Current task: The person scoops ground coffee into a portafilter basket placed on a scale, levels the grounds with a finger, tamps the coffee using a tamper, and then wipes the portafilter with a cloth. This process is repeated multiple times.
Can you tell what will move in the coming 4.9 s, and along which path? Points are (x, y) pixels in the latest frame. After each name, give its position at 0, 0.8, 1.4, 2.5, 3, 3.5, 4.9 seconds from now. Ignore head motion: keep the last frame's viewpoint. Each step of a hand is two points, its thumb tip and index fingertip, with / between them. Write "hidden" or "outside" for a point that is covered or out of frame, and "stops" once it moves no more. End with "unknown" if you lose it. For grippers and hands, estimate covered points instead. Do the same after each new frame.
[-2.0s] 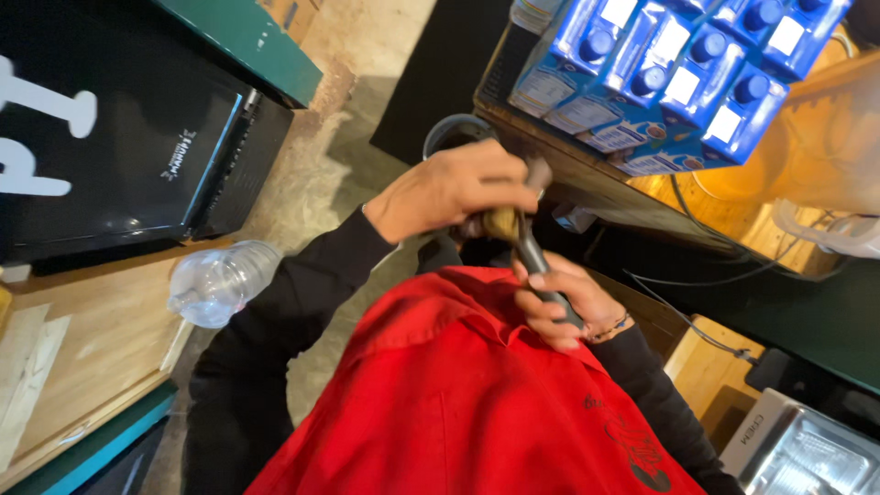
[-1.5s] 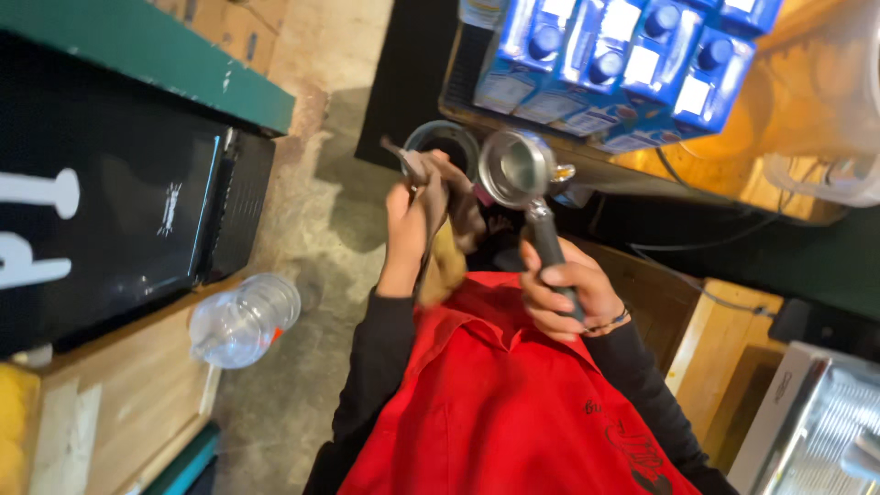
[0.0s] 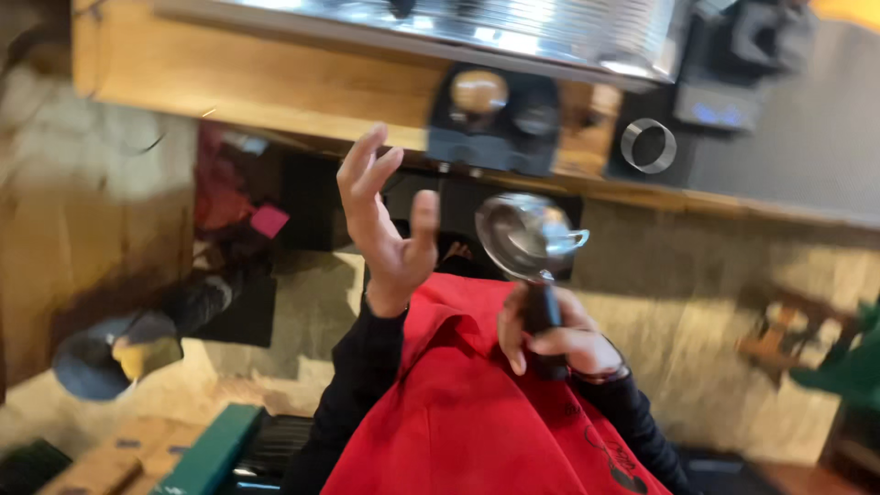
steel portafilter with black handle: (535, 268) (682, 226) (878, 28) (848, 22) stops
metal dosing ring: (648, 146) (747, 160) outside (828, 3) stops
left hand: (434, 189)/(411, 162) (676, 215)/(725, 142) (806, 132)/(769, 142) (796, 118)/(820, 85) outside outside outside
right hand: (529, 342)/(504, 305) (668, 275)/(674, 268) (818, 105)/(826, 98) outside outside outside outside

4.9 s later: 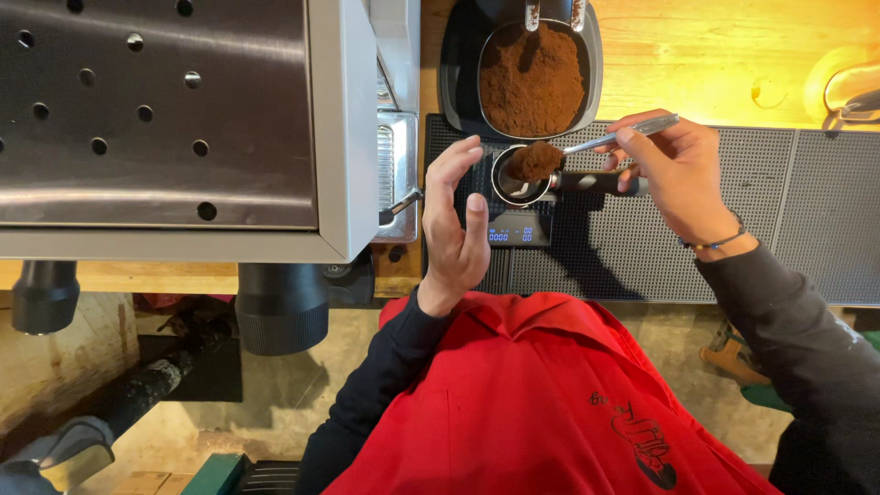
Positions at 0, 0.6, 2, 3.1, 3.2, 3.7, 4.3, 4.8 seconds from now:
long metal spoon: (594, 143) (557, 175) (588, 153) (631, 128) (623, 130) (599, 146) (599, 89) (589, 102)
left hand: (471, 197)/(478, 154) (457, 201)/(469, 163) (454, 208)/(467, 177) (457, 233)/(467, 267) (455, 240)/(461, 277) (460, 247)/(485, 271) (464, 254)/(489, 275) (459, 308)/(493, 321)
right hand: (620, 134)/(609, 133) (588, 196)/(581, 191) (632, 157)/(622, 151) (668, 105)/(656, 111) (657, 110)/(649, 115) (631, 122)/(624, 126) (626, 80)/(619, 81) (567, 208)/(588, 188)

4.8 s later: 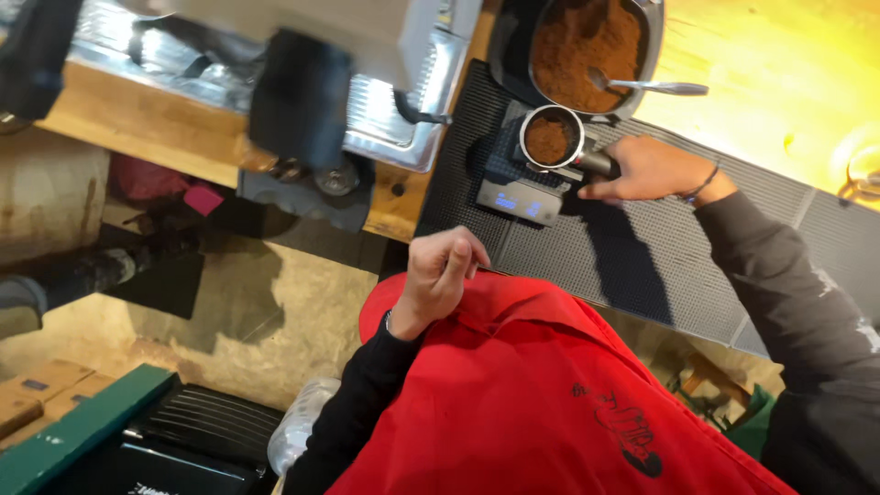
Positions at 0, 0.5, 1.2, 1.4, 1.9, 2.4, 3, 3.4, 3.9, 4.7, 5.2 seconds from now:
steel portafilter with black handle: (575, 151) (418, 238) (310, 237) (306, 239) (328, 245) (327, 244) (334, 247) (337, 248) (335, 249) (338, 247) (336, 253)
metal dosing ring: (551, 136) (418, 219) (328, 218) (333, 221) (306, 227) (445, 230) (457, 229) stops
round black coffee distributor: (334, 176) (334, 176) (334, 176) (334, 176) (334, 176) (334, 176) (311, 225) (315, 225) (314, 224) (329, 165) (328, 167)
tamper with wooden handle: (268, 158) (268, 158) (268, 158) (268, 158) (268, 158) (268, 158) (268, 158) (268, 158) (268, 158) (268, 158) (290, 218)
left hand: (460, 237)/(486, 265) (357, 259)/(367, 258) (282, 310)/(299, 290) (344, 293)/(347, 290) (353, 289)/(354, 294) (349, 289)/(352, 294) (359, 292)/(360, 298) (362, 292)/(361, 298) (359, 290)/(356, 295) (351, 287)/(354, 291) (351, 293)/(353, 296)
right hand: (585, 192)/(610, 181) (452, 281)/(459, 273) (336, 251)/(333, 265) (319, 245)/(330, 252) (310, 252)/(326, 202) (405, 233)/(456, 215) (318, 247)/(290, 208) (325, 219)/(319, 224) (316, 233)/(311, 209) (323, 189)/(324, 149) (280, 238)/(282, 234)

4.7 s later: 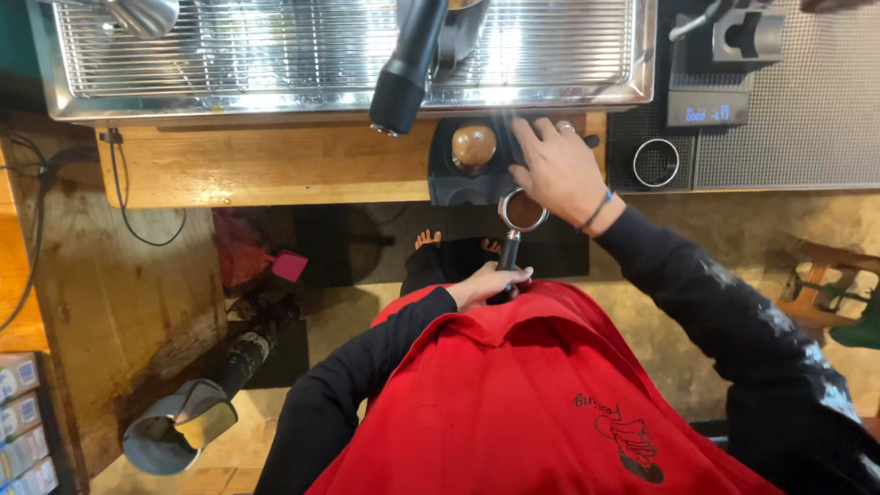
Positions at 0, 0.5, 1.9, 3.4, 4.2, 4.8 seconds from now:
steel portafilter with black handle: (516, 234) (511, 244) (521, 226) (100, 3) (140, 23) (140, 23)
tamper with wooden handle: (473, 146) (520, 202) (463, 140) stops
dark metal pitcher: (458, 28) (458, 28) (458, 28) (458, 28) (458, 28) (321, 1)
left hand: (530, 272)/(526, 277) (529, 278)/(527, 282) (532, 279)/(516, 262) (39, 203)/(54, 187) outside (152, 214)/(140, 202)
right hand: (517, 173)/(515, 131) (513, 226)/(522, 218) (522, 220)/(546, 214) outside (448, 99)/(468, 54) (323, 50)/(315, 78)

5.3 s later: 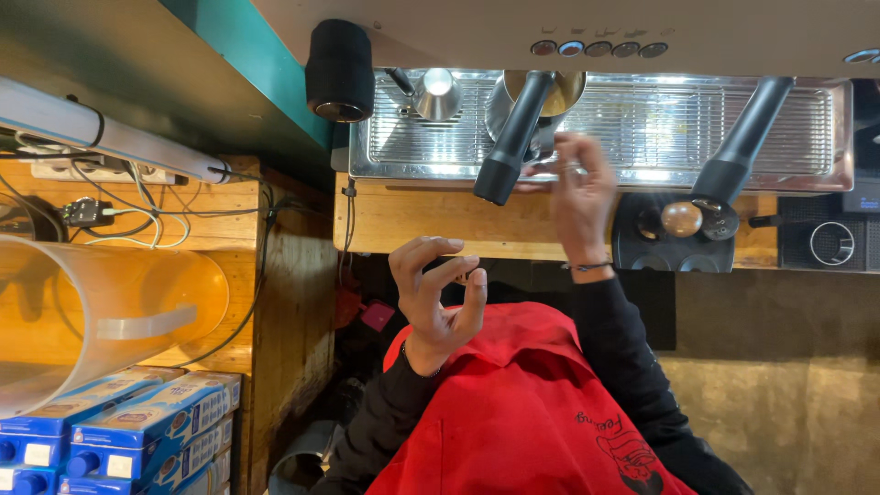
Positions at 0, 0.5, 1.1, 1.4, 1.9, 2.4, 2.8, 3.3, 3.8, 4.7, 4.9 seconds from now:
steel portafilter with black handle: (747, 135) (729, 126) (584, 252) (396, 368) (287, 482) (320, 441) (329, 436) (292, 480) (282, 494) outside outside
brown and yellow cloth: (339, 457) (339, 457) (339, 457) (339, 457) (339, 457) (354, 452) (359, 480) outside outside outside outside
left hand: (477, 269)/(474, 259) (490, 275)/(486, 266) (442, 355)/(471, 374) (359, 435)/(345, 460) (365, 440)/(349, 457) (378, 455)/(351, 466) outside/(376, 494) outside outside outside outside
right hand: (569, 139)/(549, 147) (712, 93)/(729, 120) (565, 316)/(588, 306) (433, 407)/(436, 391) (323, 461)/(312, 456) (341, 419)/(328, 411) (351, 416)/(337, 411) (319, 477)/(323, 469) (324, 483)/(310, 479) outside outside

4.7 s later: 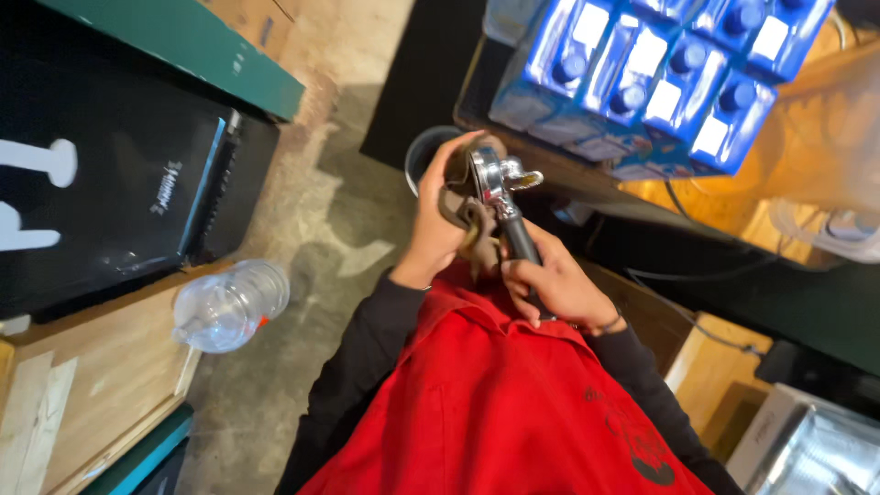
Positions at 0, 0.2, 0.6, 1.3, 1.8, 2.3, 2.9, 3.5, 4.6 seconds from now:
steel portafilter with black handle: (503, 206) (519, 222) (612, 266) outside outside outside outside outside outside
brown and yellow cloth: (470, 213) (453, 238) (461, 189) (476, 229) stops
left hand: (510, 208)/(485, 140) (466, 193)/(460, 151) (461, 192)/(452, 179) outside outside outside outside outside outside
right hand: (504, 276)/(500, 265) (523, 290)/(515, 275) (574, 348)/(575, 323) outside outside outside outside outside outside

